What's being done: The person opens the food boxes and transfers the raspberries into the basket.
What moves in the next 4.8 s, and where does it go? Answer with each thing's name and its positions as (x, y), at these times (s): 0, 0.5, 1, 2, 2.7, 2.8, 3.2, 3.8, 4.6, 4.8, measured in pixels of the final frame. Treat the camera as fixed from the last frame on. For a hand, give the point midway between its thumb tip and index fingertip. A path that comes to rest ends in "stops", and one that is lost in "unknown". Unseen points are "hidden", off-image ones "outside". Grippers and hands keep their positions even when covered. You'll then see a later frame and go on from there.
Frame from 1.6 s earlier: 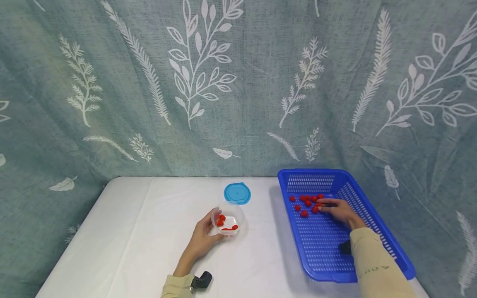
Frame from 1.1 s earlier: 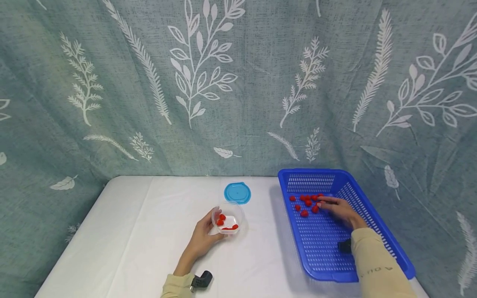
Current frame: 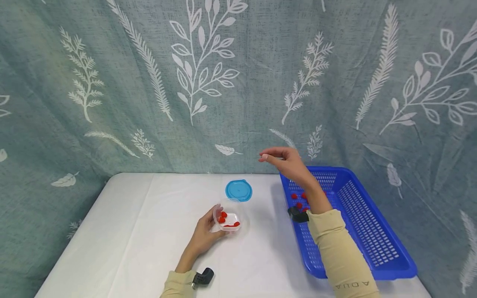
red raspberry: (236, 223) (236, 223) (236, 223) (233, 225) (231, 224) (230, 224) (229, 223) (232, 217) (243, 201) (262, 190)
right hand: (266, 156) (246, 175) (240, 214) (238, 221) (237, 223) (236, 223) (234, 221) (236, 214) (248, 200) (266, 189)

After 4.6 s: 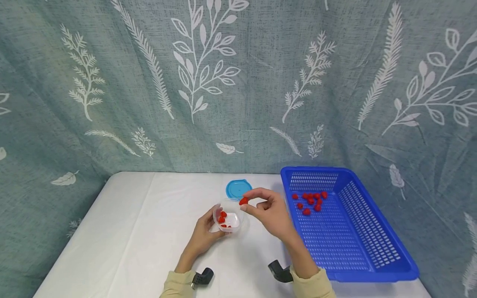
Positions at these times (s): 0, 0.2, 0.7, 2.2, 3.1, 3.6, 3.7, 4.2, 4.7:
red raspberry: (244, 201) (262, 190) (310, 163) (325, 199) hidden hidden hidden (325, 208) (325, 208)
right hand: (248, 200) (266, 188) (314, 162) (325, 193) (322, 175) (283, 161) (271, 167) (235, 197) (231, 208)

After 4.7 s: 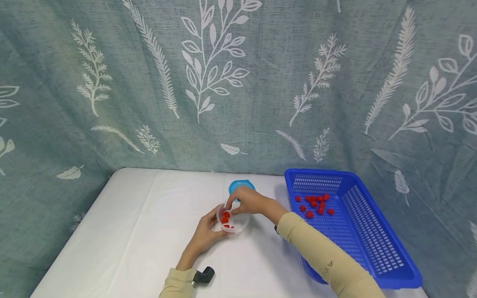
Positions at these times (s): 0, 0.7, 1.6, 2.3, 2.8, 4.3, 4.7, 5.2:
red raspberry: (226, 214) (228, 217) (227, 215) (225, 205) (241, 183) (306, 226) (306, 227) (308, 232)
right hand: (235, 210) (232, 215) (232, 215) (231, 205) (246, 185) (309, 224) (309, 225) (306, 210)

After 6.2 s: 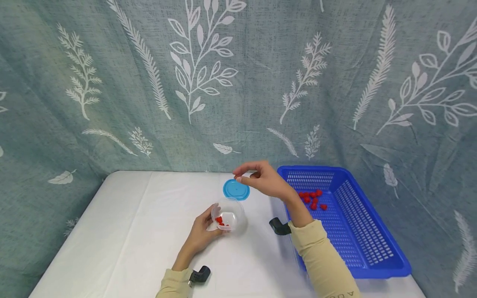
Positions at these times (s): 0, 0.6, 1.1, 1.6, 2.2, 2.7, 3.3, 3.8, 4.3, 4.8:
red raspberry: (222, 223) (222, 223) (222, 223) (222, 223) (224, 224) (226, 223) (231, 215) (236, 215) (265, 201) (312, 175)
right hand: (242, 177) (233, 209) (235, 218) (232, 221) (231, 222) (231, 221) (234, 214) (240, 209) (269, 197) (312, 175)

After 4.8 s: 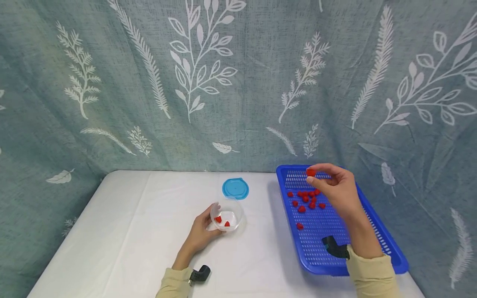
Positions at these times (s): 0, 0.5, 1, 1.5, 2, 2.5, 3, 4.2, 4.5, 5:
red raspberry: (311, 173) (317, 179) (307, 203) (305, 217) (303, 220) stops
right hand: (311, 173) (318, 181) (310, 202) (308, 217) (306, 216) (300, 189) (277, 192) (237, 214) (234, 216) (233, 220)

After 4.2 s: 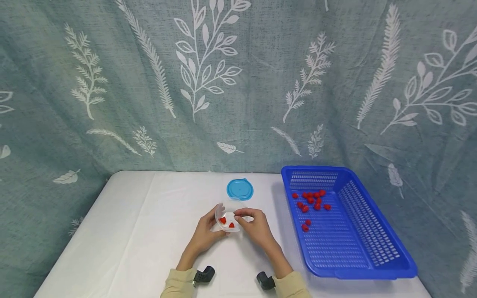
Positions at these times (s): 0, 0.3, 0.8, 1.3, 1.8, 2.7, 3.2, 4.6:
red raspberry: (232, 225) (232, 225) (231, 224) (231, 224) (231, 222) (234, 215) (236, 215) (294, 193)
right hand: (240, 213) (237, 215) (236, 219) (236, 223) (235, 222) (236, 216) (238, 214) (295, 193)

